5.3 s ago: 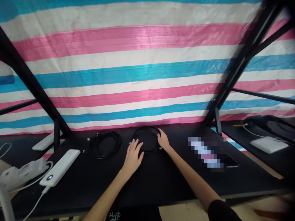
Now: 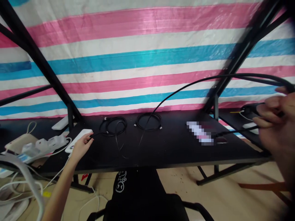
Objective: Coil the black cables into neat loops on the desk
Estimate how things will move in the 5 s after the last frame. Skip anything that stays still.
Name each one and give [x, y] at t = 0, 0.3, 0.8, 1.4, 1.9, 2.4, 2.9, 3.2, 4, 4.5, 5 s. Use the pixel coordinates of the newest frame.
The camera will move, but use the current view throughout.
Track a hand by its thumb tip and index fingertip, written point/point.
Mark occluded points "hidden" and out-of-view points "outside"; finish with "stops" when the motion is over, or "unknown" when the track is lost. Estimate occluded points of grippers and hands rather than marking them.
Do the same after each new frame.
black cable: [145, 128] [138, 122] [136, 106] [155, 111] [160, 121] [157, 135] [150, 149] [153, 137] [125, 122] [140, 152] [152, 139]
left hand: [94, 138]/[93, 133] [97, 139]/[98, 135] [133, 118]/[126, 107] [136, 110]/[137, 113] [136, 102]/[136, 102] [131, 108]/[133, 111] [131, 123]/[139, 134] [117, 113]/[141, 124] [90, 89]/[97, 98] [124, 123]/[130, 126] [116, 119]/[120, 129]

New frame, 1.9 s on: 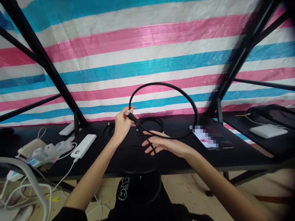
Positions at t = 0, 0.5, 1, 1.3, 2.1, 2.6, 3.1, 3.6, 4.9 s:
black cable: [159, 126] [157, 139] [149, 153] [153, 142] [126, 127] [141, 156] [151, 143] [150, 145] [158, 155]
left hand: [136, 108]/[136, 109] [132, 114]/[134, 117] [133, 128]/[141, 139] [119, 119]/[142, 129] [96, 99]/[101, 107] [126, 128]/[131, 131] [119, 124]/[122, 134] [126, 132]/[124, 135] [150, 146]/[148, 156]
right hand: [149, 138]/[142, 133] [160, 125]/[151, 124] [157, 126]/[152, 124] [160, 121]/[155, 114] [140, 160]/[139, 159] [132, 199]/[132, 218] [149, 157]/[143, 153] [154, 162]/[145, 147] [162, 153]/[160, 151]

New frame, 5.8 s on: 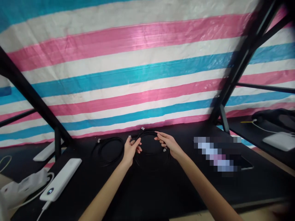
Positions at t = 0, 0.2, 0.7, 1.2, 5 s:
black cable: [151, 147] [149, 137] [151, 141] stops
black cable: [109, 151] [109, 151] [109, 150] [101, 150] [130, 166]
left hand: [142, 138]/[136, 138] [140, 134]/[136, 132] [123, 151]/[121, 148] [101, 154]/[103, 163] [72, 177]/[65, 183]
right hand: [157, 134]/[154, 132] [157, 127]/[154, 125] [158, 134]/[157, 130] [128, 177]/[123, 161] [189, 130]/[184, 127]

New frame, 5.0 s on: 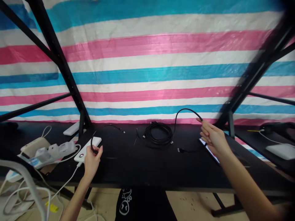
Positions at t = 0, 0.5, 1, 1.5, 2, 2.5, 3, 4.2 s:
black cable: [147, 144] [153, 145] [170, 123] [174, 115] [159, 119] [148, 117] [163, 118] [166, 162]
left hand: [102, 146]/[96, 149] [101, 146]/[95, 149] [106, 149]/[106, 149] [116, 138]/[116, 133] [152, 125]/[141, 114] [143, 123]/[150, 120] [152, 117]/[145, 131] [140, 141]/[150, 123]
right hand: [200, 122]/[196, 120] [231, 123]/[222, 122] [280, 86]/[251, 96] [226, 93]/[205, 94] [193, 105]/[182, 106] [170, 99]/[162, 100] [191, 111]/[188, 91] [186, 110]/[178, 117]

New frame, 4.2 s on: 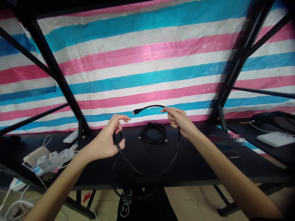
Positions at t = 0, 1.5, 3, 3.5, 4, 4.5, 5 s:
black cable: [147, 153] [146, 166] [160, 170] [150, 138] [141, 139] [153, 134] [145, 127]
left hand: [124, 137]/[130, 121] [129, 132]/[122, 143] [144, 139]/[144, 137] [131, 127]/[137, 128] [132, 112]/[137, 114] [141, 124]/[141, 119] [129, 119]/[133, 124]
right hand: [163, 109]/[159, 115] [157, 115]/[154, 118] [151, 137]/[156, 147] [177, 105]/[171, 115] [155, 152]/[151, 146] [167, 111]/[167, 117] [157, 118]/[162, 123]

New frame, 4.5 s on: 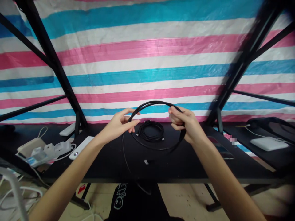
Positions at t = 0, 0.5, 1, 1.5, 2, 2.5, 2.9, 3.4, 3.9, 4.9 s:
black cable: [152, 132] [144, 124] [148, 138] [150, 105] [155, 104] [141, 111] [137, 130] [147, 130] [153, 133] [157, 138]
left hand: [141, 121]/[141, 116] [128, 115]/[133, 120] [145, 125]/[143, 121] [143, 122]/[145, 119] [131, 129]/[120, 120] [121, 126]/[122, 121] [122, 124]/[131, 121] [140, 129]/[140, 131] [140, 123]/[142, 130] [146, 128]/[145, 133]
right hand: [169, 109]/[168, 115] [157, 115]/[162, 121] [152, 118]/[158, 126] [168, 86]/[175, 103] [184, 77]/[186, 96] [168, 93]/[173, 109] [151, 114]/[152, 122] [167, 116]/[161, 125] [172, 141]/[171, 136] [168, 128]/[164, 129]

